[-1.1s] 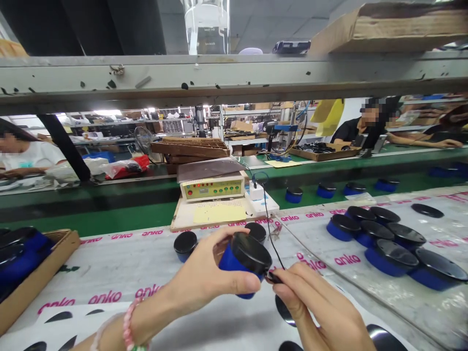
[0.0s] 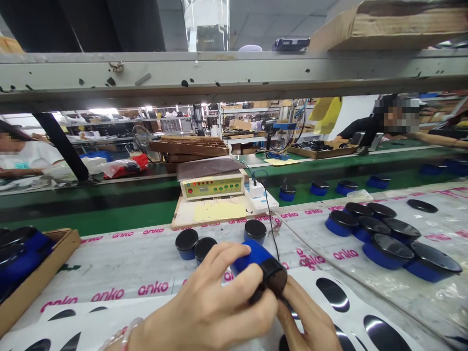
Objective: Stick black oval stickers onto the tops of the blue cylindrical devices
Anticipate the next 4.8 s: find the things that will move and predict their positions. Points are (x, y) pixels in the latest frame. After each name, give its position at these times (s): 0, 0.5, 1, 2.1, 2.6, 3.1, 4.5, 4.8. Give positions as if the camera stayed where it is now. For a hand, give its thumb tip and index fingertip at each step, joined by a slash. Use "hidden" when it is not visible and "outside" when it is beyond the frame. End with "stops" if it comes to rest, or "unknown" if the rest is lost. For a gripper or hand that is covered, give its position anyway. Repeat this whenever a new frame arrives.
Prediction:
black cable with plug: (276, 249) (307, 240) (298, 250) hidden hidden (300, 250) (267, 224) (277, 230)
blue device with black top: (260, 270) (215, 223) (207, 229) stops
blue device with black top: (254, 232) (254, 232) (274, 247) (253, 274) (263, 287) (252, 251) hidden hidden
blue device with black top: (287, 193) (287, 193) (287, 193) (287, 193) (287, 193) (287, 193) (228, 248) (235, 253)
left hand: (253, 295)/(273, 298) (224, 231)/(223, 213) (279, 250)/(276, 223) (273, 304)/(241, 237) (262, 312)/(277, 327) (239, 260)/(250, 222) (221, 223)/(237, 227) (257, 268)/(236, 226)
right hand: (274, 298)/(264, 285) (324, 270)/(313, 262) (315, 283)/(302, 269) unknown

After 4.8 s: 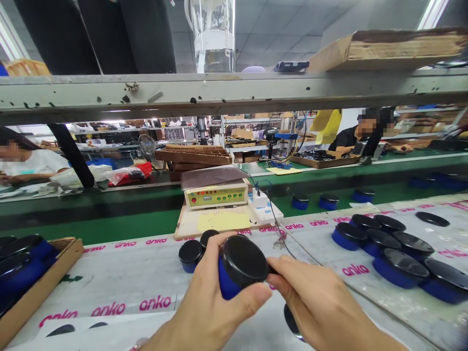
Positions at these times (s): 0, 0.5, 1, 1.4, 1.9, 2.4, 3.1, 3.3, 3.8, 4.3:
black cable with plug: (284, 244) (282, 251) (293, 250) (294, 241) (285, 209) (287, 237) (277, 240) (280, 241) (284, 242) (309, 242)
blue device with black top: (243, 268) (254, 275) (236, 277) (241, 271) hidden hidden hidden hidden hidden (245, 255)
blue device with black top: (300, 202) (300, 202) (300, 202) (294, 200) (281, 236) (256, 256) (258, 261) (267, 263) (266, 257) (259, 226)
left hand: (265, 284)/(243, 239) (253, 286)/(273, 298) (232, 289)/(238, 251) (241, 281)/(246, 253) (253, 229)/(262, 219) (237, 229)/(255, 232) (276, 302)/(251, 234) (265, 297)/(292, 297) (263, 286)/(273, 295) (265, 239)/(261, 214)
right hand: (274, 272)/(265, 284) (278, 293)/(278, 308) (292, 293)/(288, 299) (293, 195)/(297, 193) (280, 237)/(288, 227) (295, 268)/(289, 280) (277, 273)/(268, 277) (288, 287)/(279, 292) (292, 291)/(273, 279) (319, 220)/(325, 234)

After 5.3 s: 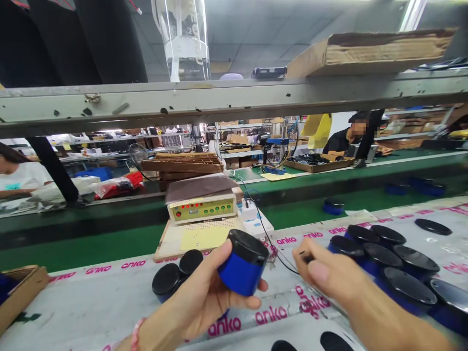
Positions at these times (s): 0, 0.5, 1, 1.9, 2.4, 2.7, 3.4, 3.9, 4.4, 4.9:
black cable with plug: (282, 259) (272, 255) (282, 269) (270, 263) (293, 268) (293, 247) (278, 260) (280, 260) (264, 242) (267, 252)
blue device with black top: (244, 263) (235, 283) (241, 286) (258, 293) (255, 288) (245, 288) hidden hidden hidden hidden
blue device with black top: (345, 249) (345, 249) (345, 249) (345, 249) (345, 249) (342, 252) (252, 278) (246, 285) (254, 283) (257, 296)
left hand: (232, 239)/(257, 251) (237, 268)/(241, 262) (254, 291)/(238, 264) (249, 324)/(284, 320) (262, 326)/(265, 273) (243, 313)/(249, 266) (240, 247)/(268, 265) (251, 273)/(256, 262) (262, 309)/(282, 291) (248, 309)/(280, 323)
right hand: (300, 258)/(291, 271) (285, 305)/(266, 300) (296, 315)/(273, 294) (283, 324)/(281, 346) (313, 294)/(321, 310) (334, 244)/(343, 243) (301, 282)/(295, 285) (295, 296)/(286, 295) (285, 301)/(274, 298) (288, 314)/(272, 293)

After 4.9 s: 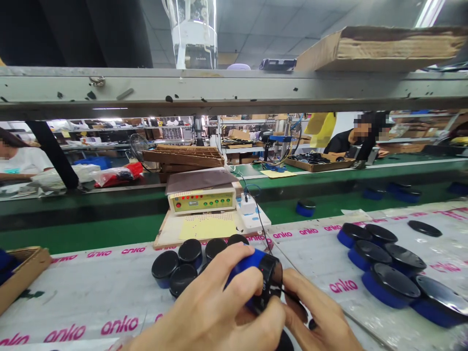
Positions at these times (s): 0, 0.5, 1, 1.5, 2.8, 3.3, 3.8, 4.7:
black cable with plug: (266, 242) (304, 246) (295, 238) hidden (247, 242) hidden hidden (296, 233)
blue device with black top: (256, 279) (237, 238) (264, 256) (258, 251) stops
blue device with black top: (306, 209) (306, 209) (300, 207) (244, 244) (248, 295) (236, 300) (237, 279) hidden
blue device with black top: (390, 286) (390, 286) (390, 286) (390, 286) (390, 286) (390, 286) (390, 286) (283, 270)
left hand: (247, 290)/(276, 304) (253, 253)/(255, 221) (273, 264)/(271, 233) (226, 214)/(262, 238) (259, 325)/(270, 299) (224, 317)/(254, 336) (251, 312)/(254, 263) (276, 243)/(302, 265)
right hand: (283, 298)/(269, 278) (330, 253)/(324, 250) (294, 199)/(298, 197) (313, 228)/(316, 257) (284, 303)/(262, 286) unknown

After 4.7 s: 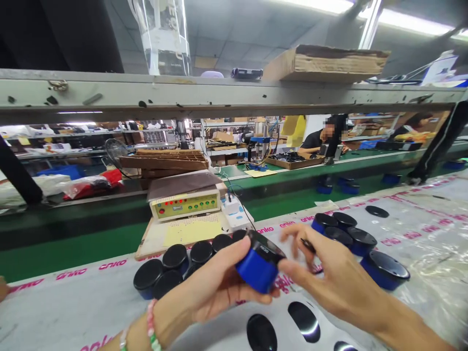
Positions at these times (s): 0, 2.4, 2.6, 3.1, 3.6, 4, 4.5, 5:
black cable with plug: (252, 224) (278, 261) (284, 227) (277, 226) (270, 226) stops
blue device with black top: (148, 278) (148, 278) (148, 278) (148, 278) (148, 278) (148, 278) (135, 276) (136, 273)
blue device with black top: (175, 258) (175, 258) (175, 258) (175, 258) (175, 258) (175, 258) (168, 256) (161, 259)
blue device with black top: (260, 261) (197, 290) (256, 312) (249, 294) (249, 294) (249, 294) hidden hidden
left hand: (250, 237)/(275, 254) (206, 308)/(208, 270) (251, 331)/(257, 284) (169, 263)/(164, 304) outside (124, 332)/(129, 284) (140, 289)/(133, 262) (141, 285)/(135, 255)
right hand: (285, 264)/(287, 255) (280, 321)/(285, 324) (300, 260)/(311, 267) unknown

